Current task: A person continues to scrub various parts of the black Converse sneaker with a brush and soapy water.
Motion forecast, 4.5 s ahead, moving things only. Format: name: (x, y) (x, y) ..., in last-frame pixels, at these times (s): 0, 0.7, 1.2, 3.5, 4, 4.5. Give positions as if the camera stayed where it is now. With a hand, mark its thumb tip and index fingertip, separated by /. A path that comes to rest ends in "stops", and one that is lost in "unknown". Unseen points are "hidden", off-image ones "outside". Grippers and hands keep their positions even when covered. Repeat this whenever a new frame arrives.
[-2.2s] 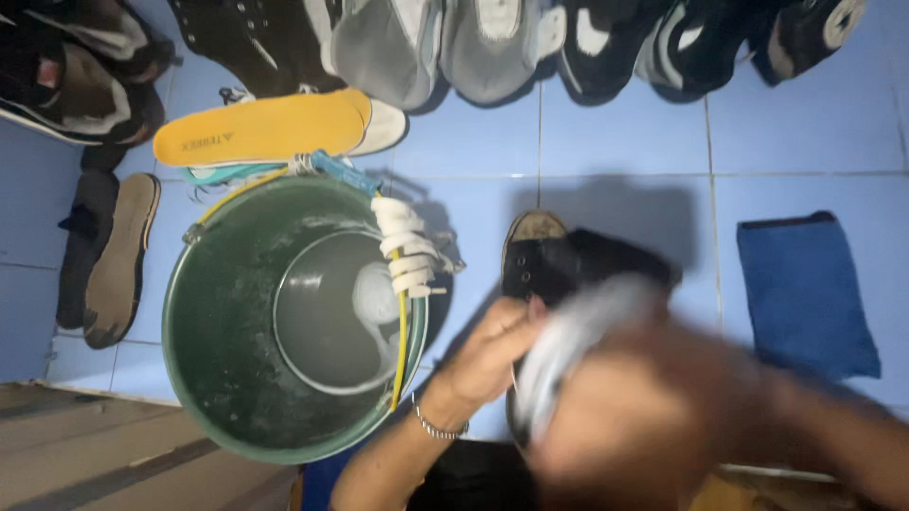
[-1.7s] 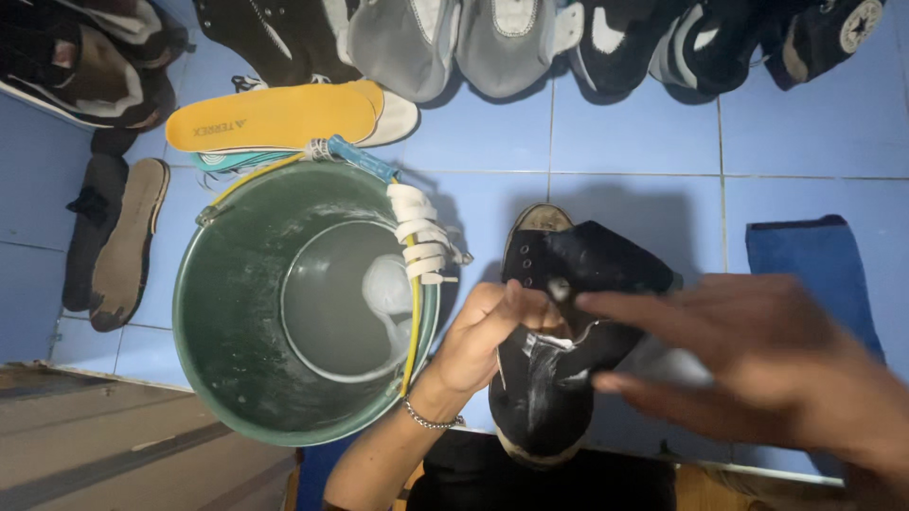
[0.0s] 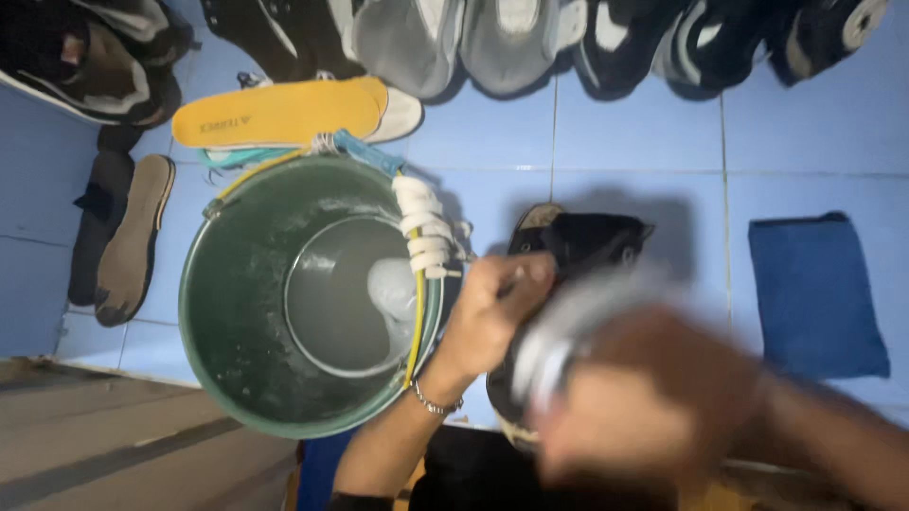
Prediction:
black Converse high-top sneaker: (554, 291) (554, 315) (563, 300) (564, 291) (558, 293) (559, 286)
white scrub brush: (568, 334) (604, 313) (597, 347) (621, 346) (630, 321) (629, 308)
left hand: (554, 273)/(519, 314) (559, 285)/(529, 328) (523, 274)/(553, 326) (487, 296)/(537, 346) (487, 290)/(535, 342) (491, 282)/(533, 337)
right hand: (549, 388)/(588, 395) (586, 360)/(617, 386) (576, 393)/(614, 363) (597, 380)/(664, 405) (610, 344)/(651, 393) (591, 330)/(617, 361)

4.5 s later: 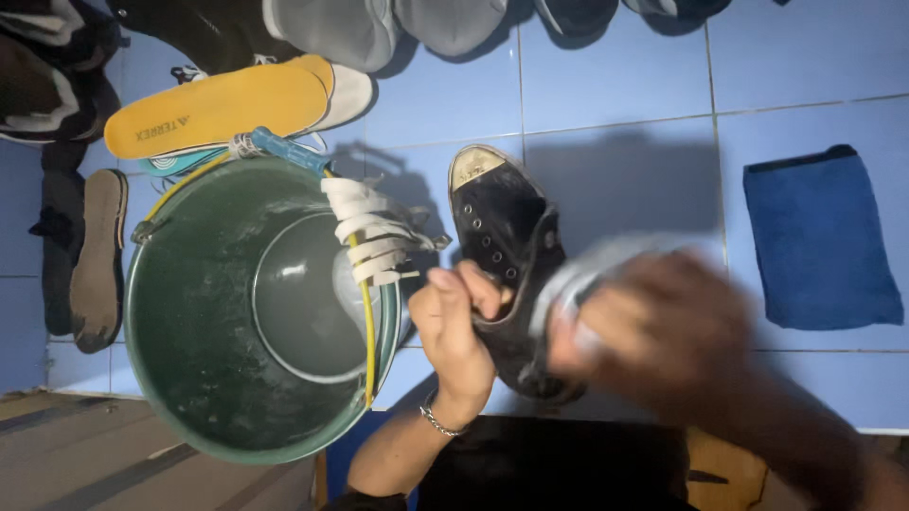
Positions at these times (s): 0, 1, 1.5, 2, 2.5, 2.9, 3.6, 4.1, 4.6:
black Converse high-top sneaker: (517, 273) (516, 241) (518, 240) (522, 257) (526, 261) (538, 252) (589, 253) (592, 255) (579, 248)
white scrub brush: (596, 287) (626, 254) (600, 266) (583, 265) (600, 209) (612, 279) (667, 277) (683, 270) (715, 286)
left hand: (438, 280)/(497, 329) (445, 260)/(501, 318) (455, 259)/(515, 319) (450, 248)/(503, 316) (448, 232)/(493, 301) (443, 225)/(507, 298) (581, 388)/(509, 337) (597, 342)/(556, 314) (558, 264)/(505, 298)
right hand: (557, 316)/(587, 347) (719, 320)/(715, 314) (589, 330)/(626, 339) (567, 341)/(604, 363) (575, 245)/(614, 267) (571, 256)/(568, 240) (616, 248)/(597, 245) (636, 232)/(631, 226) (670, 324)/(700, 329)

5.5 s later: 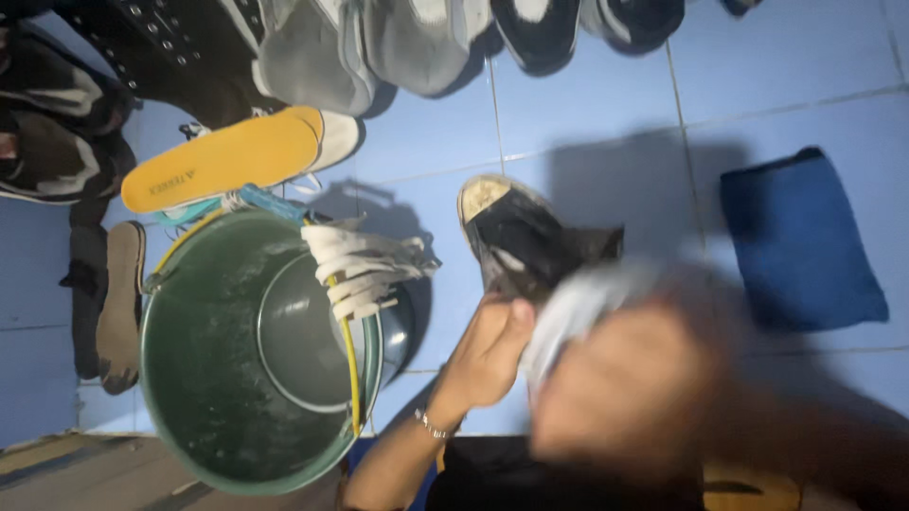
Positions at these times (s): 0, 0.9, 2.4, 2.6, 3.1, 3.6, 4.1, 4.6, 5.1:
black Converse high-top sneaker: (533, 263) (524, 285) (504, 265) (510, 276) (489, 263) (473, 278) (507, 282) (524, 293) (534, 257)
white scrub brush: (582, 312) (569, 366) (560, 368) (598, 245) (594, 282) (562, 356) (665, 281) (621, 230) (599, 259)
left hand: (522, 305)/(504, 348) (494, 358)/(530, 374) (496, 316)/(484, 354) (483, 305)/(469, 348) (456, 288)/(457, 338) (431, 339)/(446, 362) (571, 411)/(534, 385) (483, 403)/(439, 340) (515, 359)/(510, 260)
right hand: (529, 405)/(570, 425) (533, 448)/(591, 467) (607, 349)/(608, 364) (568, 249)/(606, 282) (725, 305)/(712, 314) (558, 454)/(582, 424) (729, 277)/(695, 278) (647, 254)/(645, 226) (614, 304)/(599, 288)

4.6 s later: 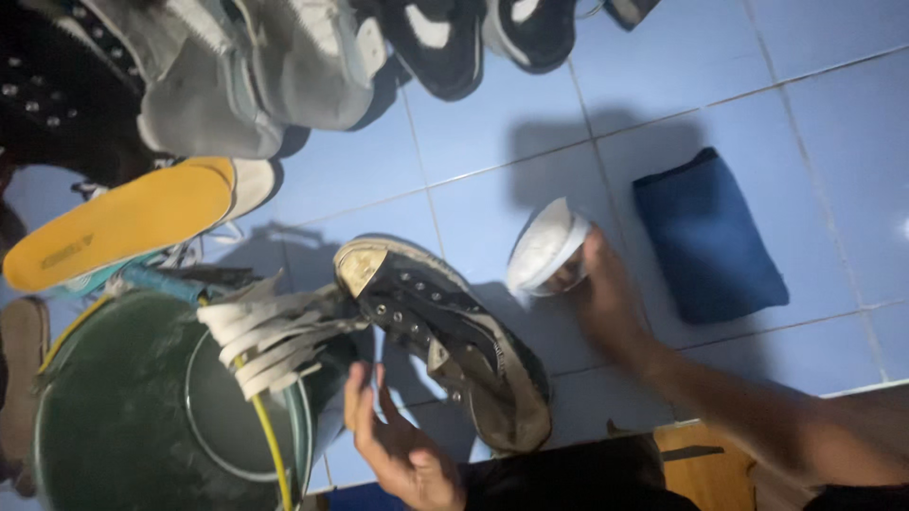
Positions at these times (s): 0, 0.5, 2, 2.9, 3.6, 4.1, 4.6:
black Converse high-top sneaker: (452, 338) (455, 303) (436, 323) (437, 326) (431, 331) (433, 323) (429, 304)
white scrub brush: (548, 250) (526, 288) (498, 405) (525, 356) (514, 347) (511, 363) (581, 448)
left hand: (418, 465)/(372, 400) (439, 423)/(434, 306) (399, 387)/(387, 440) (373, 417)/(373, 457) (371, 432)/(376, 453) (363, 410)/(394, 432) (351, 349)/(368, 398)
right hand: (575, 271)/(570, 244) (543, 333)/(531, 315) (485, 479)/(525, 444) (486, 349)/(462, 321) (479, 352)/(480, 340) (502, 341)/(499, 338) (529, 453)/(528, 458)

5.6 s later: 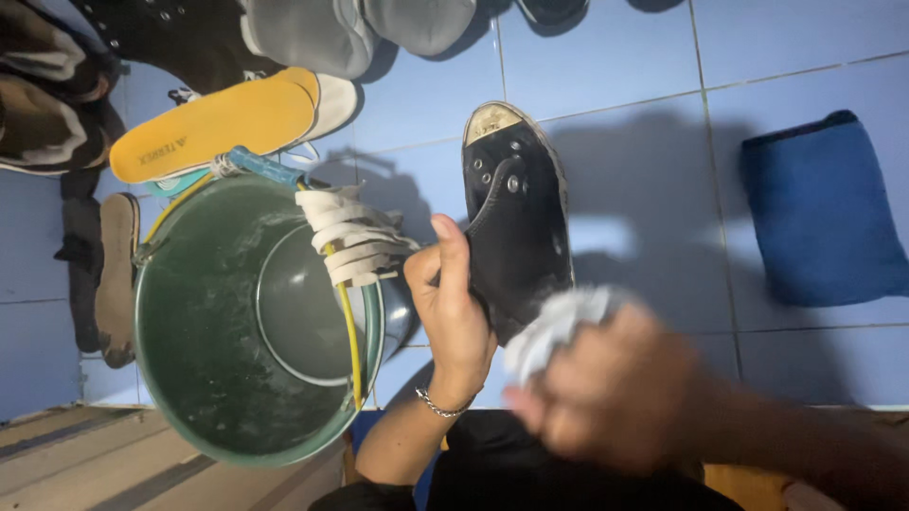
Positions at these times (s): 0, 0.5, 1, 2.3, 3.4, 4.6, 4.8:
black Converse high-top sneaker: (517, 227) (509, 249) (508, 244) (509, 266) (517, 274) (517, 247) (510, 258)
white scrub brush: (557, 329) (592, 314) (548, 327) (548, 391) (584, 223) (620, 214) (618, 217)
left hand: (440, 229)/(438, 299) (434, 251)/(437, 321) (421, 297)/(469, 312) (425, 288)/(436, 340) (435, 340)/(456, 350) (500, 331)/(508, 333) (459, 337)/(492, 330)
right hand: (538, 388)/(558, 391) (552, 391)/(596, 376) (534, 366)/(558, 328) (524, 449)/(538, 447) (554, 274)/(581, 259) (620, 230)/(637, 225) (614, 226)/(636, 229)

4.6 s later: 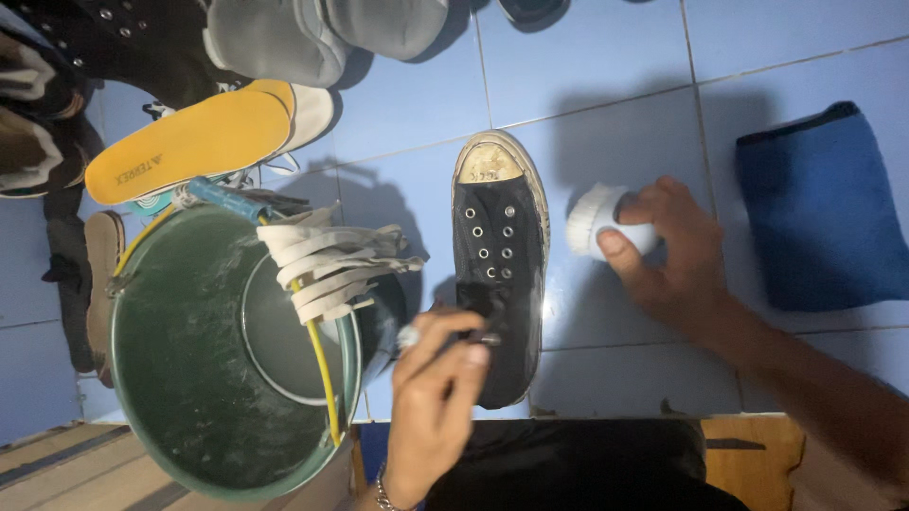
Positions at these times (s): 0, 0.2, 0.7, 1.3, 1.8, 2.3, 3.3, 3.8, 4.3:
black Converse high-top sneaker: (498, 267) (495, 274) (497, 266) (503, 267) (521, 284) (511, 277) (510, 302) (511, 282) (541, 284)
white scrub brush: (608, 224) (606, 228) (477, 353) (497, 365) (553, 249) (540, 273) (633, 233) (662, 236) hidden
left hand: (482, 359)/(492, 356) (443, 361)/(479, 348) (438, 355)/(470, 353) (436, 348)/(469, 342) (445, 344)/(446, 385) (440, 345)/(442, 387) (531, 463)/(563, 445) (491, 400)/(416, 364) (541, 266)/(478, 182)
right hand: (608, 243)/(626, 236) (601, 238)/(626, 240) (460, 415)/(487, 399) (484, 441)/(523, 414) (523, 257)/(529, 270) (516, 316)/(527, 321) (555, 207)/(539, 143) (589, 224)/(634, 195) (611, 416)/(645, 398)

